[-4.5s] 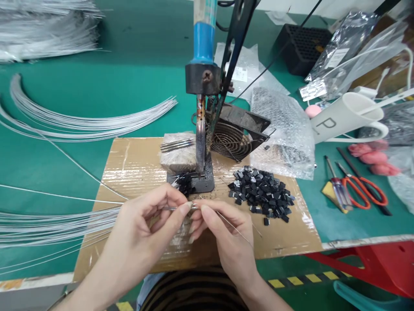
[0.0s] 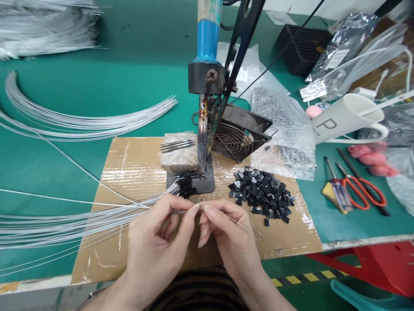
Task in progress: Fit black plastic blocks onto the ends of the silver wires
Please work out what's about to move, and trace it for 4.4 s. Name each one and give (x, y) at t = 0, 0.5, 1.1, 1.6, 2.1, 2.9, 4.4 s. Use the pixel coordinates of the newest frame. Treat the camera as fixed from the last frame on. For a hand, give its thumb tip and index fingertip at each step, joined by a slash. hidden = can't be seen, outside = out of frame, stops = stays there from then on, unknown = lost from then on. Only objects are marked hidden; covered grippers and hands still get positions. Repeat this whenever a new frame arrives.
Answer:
thin solder wire: (237, 223) (237, 229) (265, 240) (261, 222) (246, 223) (243, 220) (239, 217)
small black plastic block: hidden hidden (235, 197) (227, 206) (206, 206) (204, 205) (201, 191)
left hand: (193, 213)/(192, 217) (193, 210)/(192, 211) (188, 204)/(190, 207) (189, 204)/(189, 209) (197, 209)/(202, 215) (199, 207)/(204, 214) (197, 193)/(196, 197)
right hand: (206, 208)/(202, 211) (216, 204)/(201, 208) (243, 204)/(239, 202) (229, 201)/(228, 203) (211, 200)/(207, 201) (208, 199)/(205, 199) (228, 199)/(229, 215)

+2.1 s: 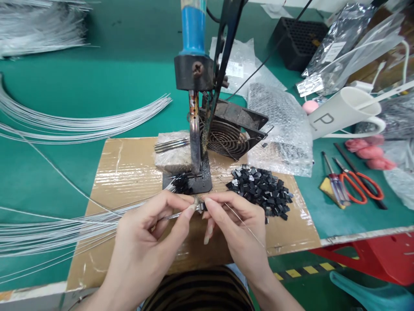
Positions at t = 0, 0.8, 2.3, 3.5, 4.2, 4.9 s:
thin solder wire: (243, 223) (239, 220) (235, 218) (236, 212) (237, 213) (237, 216)
small bunch of silver wires: (70, 181) (75, 177) (76, 176) (79, 168) stops
small black plastic block: (202, 207) (200, 207) (196, 192) (195, 181) stops
left hand: (193, 211)/(198, 217) (195, 209)/(200, 215) (193, 194)/(192, 198) (190, 182)/(192, 185) stops
right hand: (207, 200)/(203, 202) (204, 199)/(201, 200) (224, 199)/(226, 215) (213, 191)/(220, 204) stops

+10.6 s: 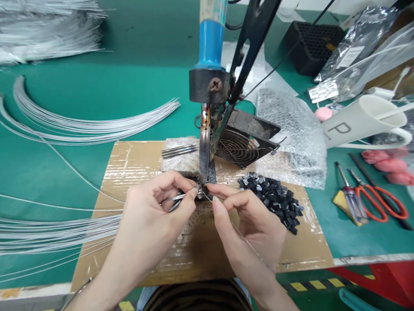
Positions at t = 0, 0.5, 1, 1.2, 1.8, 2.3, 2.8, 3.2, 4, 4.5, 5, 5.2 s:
thin solder wire: (242, 236) (241, 233) (241, 233) (241, 233) (243, 235) (300, 234) (291, 240) (296, 238) (291, 240) (287, 234) (290, 239) (302, 245)
small bunch of silver wires: (83, 178) (84, 176) (84, 175) (83, 174) (82, 177) (51, 236) (35, 236) stops
small black plastic block: (202, 191) (202, 189) (202, 189) (202, 189) (202, 191) (178, 203) hidden hidden hidden hidden hidden hidden
small bunch of silver wires: hidden hidden hidden hidden hidden hidden hidden hidden (68, 136) (63, 141) (31, 166) (7, 164)
left hand: (198, 192)/(196, 195) (197, 188)/(196, 194) (197, 190)/(197, 194) (197, 189)/(197, 193) (196, 191)/(197, 195) (165, 224)/(174, 218) (149, 183)/(149, 177) (149, 121)/(146, 122) (147, 124)/(141, 117) (136, 118)/(134, 114) (125, 130)/(127, 134) (123, 154)/(121, 163)
right hand: (214, 204)/(219, 217) (214, 201)/(217, 214) (215, 200)/(218, 215) (215, 201)/(218, 216) (215, 203)/(219, 216) (272, 199)/(278, 212) (269, 212)/(273, 222) (281, 211)/(281, 222) (272, 213)/(275, 223) (274, 227)/(274, 218) (275, 215)/(273, 224) (282, 213)/(280, 218)

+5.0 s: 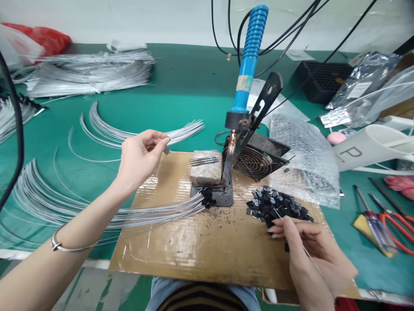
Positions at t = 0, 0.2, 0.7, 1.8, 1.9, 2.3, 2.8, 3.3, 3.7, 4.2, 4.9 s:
thin solder wire: (303, 245) (315, 254) (247, 249) (267, 226) (263, 222) (248, 236) stops
small bunch of silver wires: (113, 161) (109, 157) (122, 189) (131, 197) (132, 196) (138, 196) stops
left hand: (169, 141)/(168, 144) (168, 158)/(164, 165) (179, 222)/(172, 231) (209, 217)/(201, 232) (209, 218)/(202, 231) (213, 220)/(207, 231) (211, 223)/(210, 236) (210, 225)/(210, 236) (213, 228)/(210, 239) (209, 226)/(209, 233) (213, 223)/(211, 231)
right hand: (288, 221)/(287, 232) (295, 221)/(294, 228) (216, 232)/(220, 245) (258, 211)/(244, 221) (275, 210)/(243, 211) (227, 220)/(216, 220) (221, 223)/(216, 222) (223, 222)/(217, 226) (224, 223)/(219, 233) (225, 220)/(218, 225) (226, 217)/(219, 224)

